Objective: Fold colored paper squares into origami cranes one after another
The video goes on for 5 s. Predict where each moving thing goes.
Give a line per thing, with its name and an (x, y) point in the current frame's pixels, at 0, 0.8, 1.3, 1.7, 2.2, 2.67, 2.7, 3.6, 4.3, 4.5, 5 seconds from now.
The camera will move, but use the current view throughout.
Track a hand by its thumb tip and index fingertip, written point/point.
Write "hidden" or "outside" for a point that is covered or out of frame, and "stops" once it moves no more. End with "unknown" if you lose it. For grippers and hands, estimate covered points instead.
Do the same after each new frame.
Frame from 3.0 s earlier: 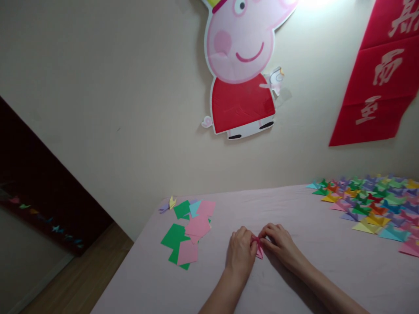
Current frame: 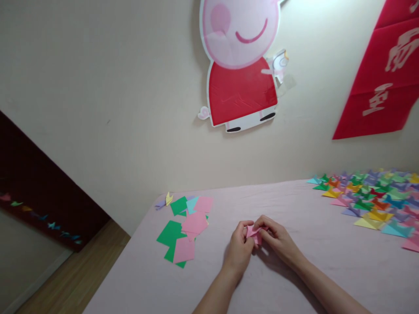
right hand: (260, 231)/(255, 233) (254, 227)/(254, 232) (255, 226)/(253, 231) (256, 223)/(257, 232) (257, 223)/(262, 235) (258, 222)/(264, 234) (258, 222)/(264, 234) (259, 230)/(257, 232) (261, 228)/(256, 216) (264, 226)/(254, 216) (263, 234)/(252, 233)

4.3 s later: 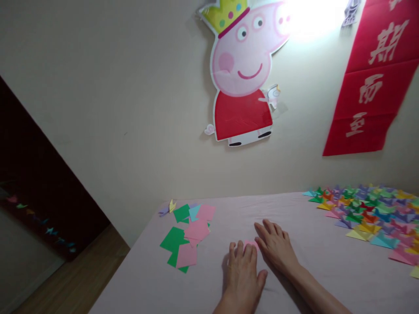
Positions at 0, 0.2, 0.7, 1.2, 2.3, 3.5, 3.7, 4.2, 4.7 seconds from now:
pink origami paper: (251, 247) (250, 249) (250, 247) (255, 263) (258, 268) stops
left hand: (267, 271)/(256, 246) (266, 277)/(250, 250) (254, 271)/(246, 252) (241, 264)/(248, 256) (254, 268)/(257, 270) (254, 257)/(257, 262) (253, 254)/(256, 261) (254, 253)/(258, 259) (256, 251)/(257, 259)
right hand: (259, 237)/(255, 226) (262, 235)/(253, 225) (261, 242)/(251, 241) (257, 251)/(253, 254) (262, 265)/(264, 274) (261, 260)/(262, 263) (261, 260)/(261, 263) (256, 255)/(260, 263) (257, 251)/(260, 263)

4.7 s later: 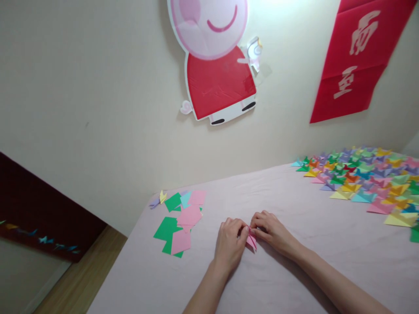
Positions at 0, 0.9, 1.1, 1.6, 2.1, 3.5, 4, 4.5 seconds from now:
pink origami paper: (251, 240) (252, 238) (252, 239) (252, 239) (252, 240) (247, 226) (249, 229) (250, 228)
left hand: (247, 227)/(249, 233) (248, 226)/(248, 233) (249, 229)/(249, 233) (250, 235)/(250, 235) (251, 233)/(249, 237) (249, 234)/(243, 216) (253, 233)/(249, 218) (252, 236)/(252, 221)
right hand: (248, 226)/(252, 236) (250, 230)/(255, 236) (250, 231)/(254, 236) (254, 232)/(254, 234) (253, 232)/(255, 235) (251, 227)/(248, 226) (251, 227)/(248, 230) (251, 228)/(250, 233)

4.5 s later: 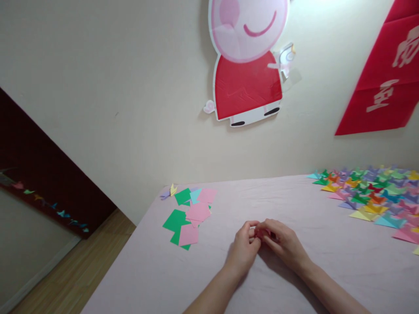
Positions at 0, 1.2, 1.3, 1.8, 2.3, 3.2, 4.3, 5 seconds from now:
left hand: (261, 241)/(262, 226) (250, 237)/(254, 226) (253, 245)/(256, 229) (272, 258)/(261, 234) (271, 261)/(262, 234) (262, 267)/(248, 239) (260, 244)/(256, 235) (256, 236)/(258, 234)
right hand: (261, 233)/(260, 238) (259, 227)/(257, 227) (259, 228)/(257, 228) (265, 223)/(263, 222) (268, 227)/(258, 216) (268, 226)/(257, 215) (267, 238)/(261, 240) (263, 236)/(262, 239)

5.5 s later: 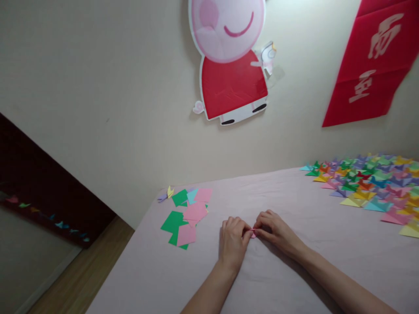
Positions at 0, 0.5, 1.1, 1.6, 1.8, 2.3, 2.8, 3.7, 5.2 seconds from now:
pink origami paper: (253, 233) (254, 234) (250, 223) (245, 218) (246, 218) (248, 220) (249, 227) (247, 224) (247, 222)
left hand: (251, 229)/(251, 234) (253, 229)/(252, 234) (246, 221)/(247, 227) (245, 221)/(247, 223) (246, 221)/(249, 225) (251, 221)/(251, 231) (250, 224)/(250, 231) (248, 221)/(247, 228) (245, 219)/(245, 224)
right hand: (252, 228)/(256, 234) (252, 226)/(257, 235) (253, 220)/(256, 223) (249, 217)/(248, 222) (248, 216)/(247, 216) (247, 219)/(249, 224) (252, 214)/(253, 220) (249, 219)/(251, 225) (247, 224)/(250, 230)

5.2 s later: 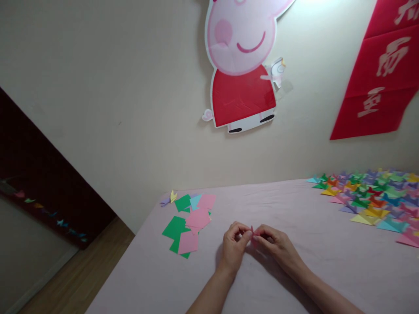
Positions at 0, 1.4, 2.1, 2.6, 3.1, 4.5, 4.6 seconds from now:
left hand: (251, 230)/(251, 236) (248, 231)/(250, 236) (255, 234)/(252, 242) (256, 239)/(254, 245) (258, 240)/(258, 237) (252, 235)/(253, 237) (253, 235)/(253, 237)
right hand: (253, 236)/(256, 243) (253, 231)/(257, 241) (256, 230)/(257, 237) (261, 224)/(264, 232) (252, 234)/(256, 237) stops

